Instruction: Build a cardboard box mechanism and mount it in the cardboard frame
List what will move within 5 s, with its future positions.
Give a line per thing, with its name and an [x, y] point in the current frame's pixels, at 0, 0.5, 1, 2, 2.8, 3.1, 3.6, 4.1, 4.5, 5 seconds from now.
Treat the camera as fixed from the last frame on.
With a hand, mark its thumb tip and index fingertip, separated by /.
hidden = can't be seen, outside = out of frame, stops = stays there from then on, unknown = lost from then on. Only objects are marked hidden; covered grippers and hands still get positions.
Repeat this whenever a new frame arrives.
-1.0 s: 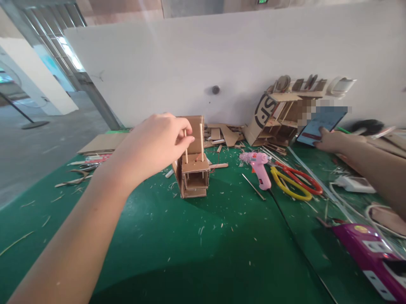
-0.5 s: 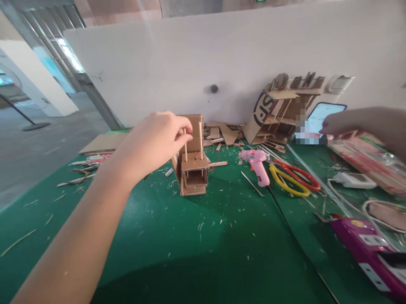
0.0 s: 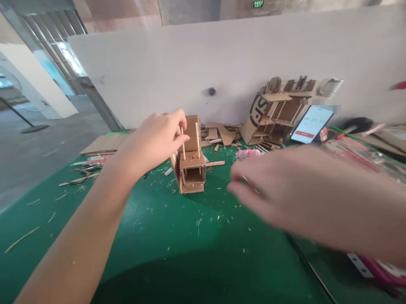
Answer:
left hand: [184, 136]/[184, 131] [190, 132]/[189, 128] [189, 131]/[188, 131] [186, 133]/[186, 131] [185, 134]/[185, 133] [186, 135]/[184, 132] [188, 137]/[186, 132] [191, 140]/[190, 114] [191, 150]/[193, 129] [194, 149]/[194, 134]

